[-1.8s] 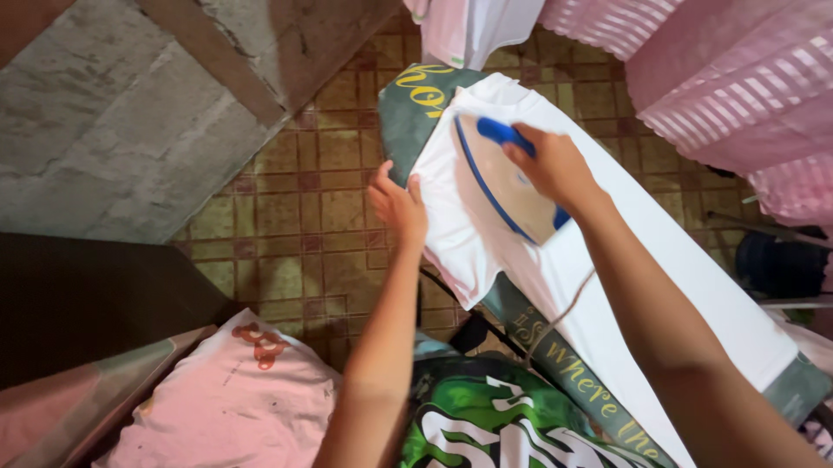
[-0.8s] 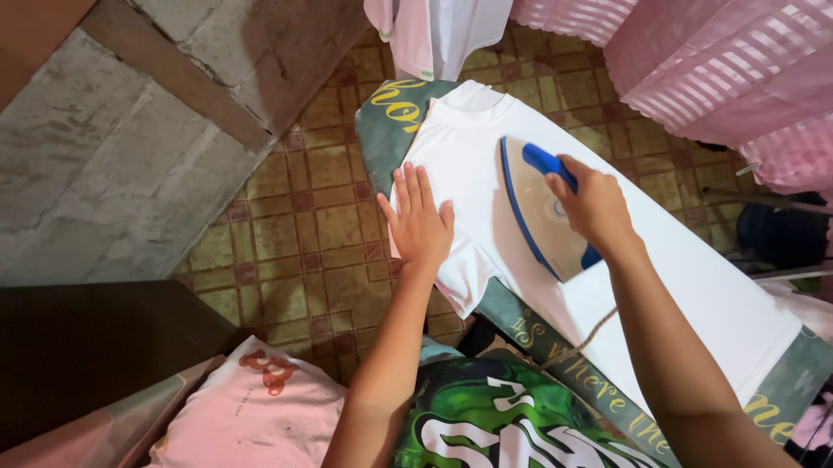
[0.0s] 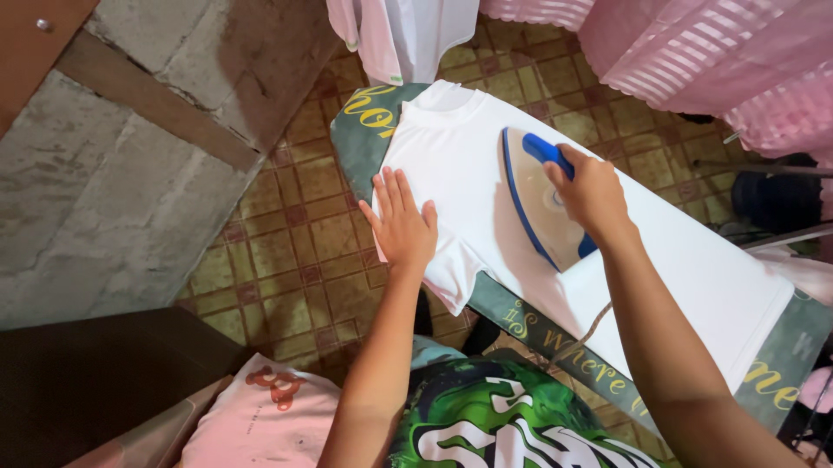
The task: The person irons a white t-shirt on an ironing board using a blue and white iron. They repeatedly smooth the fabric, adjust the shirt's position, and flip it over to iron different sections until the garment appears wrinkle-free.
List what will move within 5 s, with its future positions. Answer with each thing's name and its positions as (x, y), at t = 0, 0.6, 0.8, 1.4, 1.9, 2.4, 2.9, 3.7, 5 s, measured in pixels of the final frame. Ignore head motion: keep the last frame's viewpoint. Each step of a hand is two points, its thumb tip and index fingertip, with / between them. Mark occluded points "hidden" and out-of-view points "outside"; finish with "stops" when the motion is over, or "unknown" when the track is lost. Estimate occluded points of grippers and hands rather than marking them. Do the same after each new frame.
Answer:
blue and white iron: (548, 198) (496, 184) (489, 175) (495, 172) (508, 180) (504, 169) (505, 158) (541, 175) (481, 210)
left hand: (430, 204)/(396, 171) (430, 203)/(390, 172) (429, 203)/(390, 172) (429, 203)/(391, 172) (430, 204)/(392, 172) (430, 204)/(391, 173) (431, 204)/(393, 173) (431, 204)/(394, 172) (409, 203)/(383, 176)
right hand: (548, 167)/(560, 150) (490, 154)/(497, 134) (480, 144)/(488, 126) (487, 138)/(496, 121) (505, 151)/(514, 134) (499, 137)/(507, 125) (500, 123)/(508, 118) (539, 142)/(546, 137) (468, 191)/(467, 168)

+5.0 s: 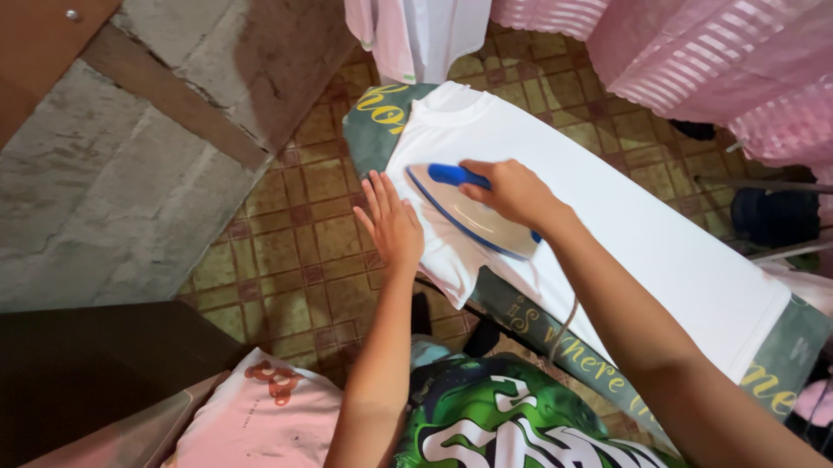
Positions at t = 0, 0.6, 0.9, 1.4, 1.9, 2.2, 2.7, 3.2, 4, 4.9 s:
blue and white iron: (475, 208) (513, 238) (517, 253) (555, 285) (577, 303) (588, 311) (581, 280) (597, 272) (615, 319) (644, 318)
left hand: (407, 201)/(381, 175) (401, 198)/(375, 171) (401, 197)/(378, 169) (479, 221)/(468, 187) (472, 224)/(462, 189) (489, 229)/(482, 191) (513, 229)/(509, 191) (509, 228)/(507, 190) (547, 248)/(547, 207) (555, 263)/(557, 223)
right hand: (463, 188)/(462, 166) (508, 218)/(509, 194) (516, 236)/(518, 211) (554, 267)/(562, 244) (579, 288)/(590, 267) (592, 299)/(604, 278) (588, 261)/(598, 247) (607, 249)/(614, 241) (627, 303)/(640, 289) (659, 296)/(672, 289)

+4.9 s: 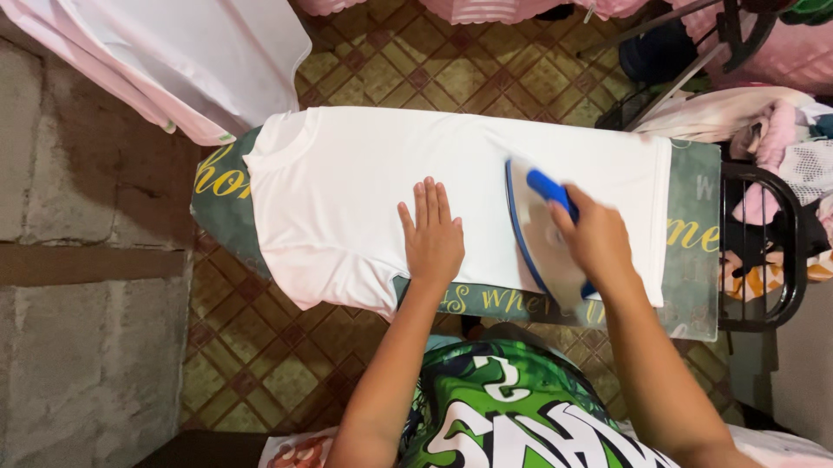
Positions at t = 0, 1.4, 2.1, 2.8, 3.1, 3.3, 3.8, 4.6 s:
blue and white iron: (548, 231) (604, 219) (589, 209) (609, 215) (621, 253) (622, 284) (609, 271) (609, 253)
left hand: (458, 221)/(437, 185) (515, 237)/(503, 197) (539, 129)/(529, 127) (578, 132)/(572, 125) (553, 254)/(556, 208) (547, 270)/(551, 226) (595, 144)/(596, 131) (579, 141)/(576, 142)
right hand: (548, 205)/(558, 191) (611, 198)/(623, 184) (598, 187)/(609, 174) (627, 185)/(645, 176) (635, 231)/(650, 222) (633, 268)/(648, 255) (615, 253)/(635, 238) (617, 231)/(631, 224)

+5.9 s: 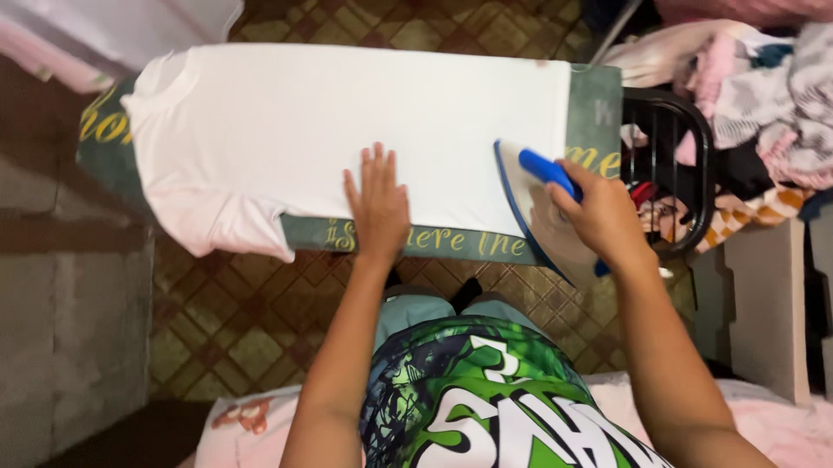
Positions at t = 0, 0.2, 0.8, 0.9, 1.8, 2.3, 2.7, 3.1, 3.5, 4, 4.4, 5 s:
blue and white iron: (549, 208) (517, 223) (484, 226) (461, 222) (460, 200) (410, 193) (404, 188) (418, 177) (443, 165) (398, 165) (277, 165) (257, 151)
white t-shirt: (351, 137) (351, 137) (351, 137) (351, 137) (302, 137) (350, 119) (344, 122) (365, 123) (346, 119) (240, 104) (201, 110) (201, 110)
left hand: (401, 185)/(388, 149) (335, 199)/(320, 167) (254, 215)/(244, 187) (243, 218)/(228, 190) (217, 243)/(219, 218) (300, 97)/(290, 70) (268, 121)/(261, 95) (339, 95)/(328, 81) (369, 158)/(356, 126) (299, 158)/(300, 145) (248, 166)/(217, 133) (246, 166)/(215, 131)
right hand: (549, 187)/(556, 164) (510, 211)/(507, 180) (486, 223)/(478, 190) (459, 218)/(451, 187) (480, 188)/(483, 179) (425, 218)/(440, 180) (421, 203)/(433, 165) (433, 193)/(447, 156) (459, 184)/(471, 146) (405, 172)/(414, 132) (273, 158)/(271, 121) (243, 130)/(239, 104)

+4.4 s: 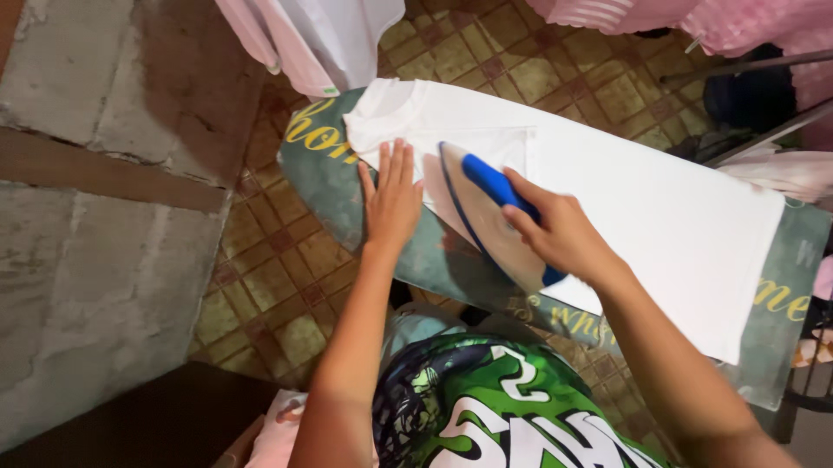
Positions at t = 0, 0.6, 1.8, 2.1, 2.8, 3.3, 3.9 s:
blue and white iron: (502, 214) (473, 188) (490, 196) (503, 218) (512, 219) (507, 191) (520, 187)
right hand: (507, 210)/(506, 169) (473, 168)/(468, 138) (492, 170)/(498, 145) (509, 202)/(517, 177) (520, 203)/(533, 181) (522, 165)/(536, 150) (538, 159)/(547, 159)

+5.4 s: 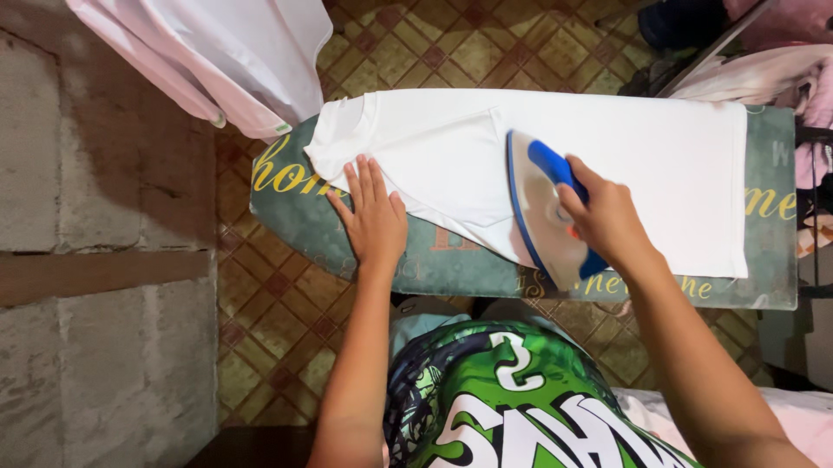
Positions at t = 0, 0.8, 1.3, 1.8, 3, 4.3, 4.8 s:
blue and white iron: (553, 208) (545, 238) (554, 240) (570, 246) outside outside outside
white t-shirt: (553, 133) (553, 133) (553, 133) (553, 133) (553, 133) (553, 133) (541, 163)
left hand: (395, 196)/(368, 160) (394, 196)/(368, 160) (393, 196)/(367, 159) (395, 196)/(368, 159) (735, 265)/(752, 236) (655, 233)/(672, 214) (378, 162)/(355, 122)
right hand: (560, 189)/(564, 159) (543, 234)/(530, 200) (554, 239)/(542, 202) (573, 241)/(567, 205) outside (805, 261)/outside (693, 252)/(696, 233)

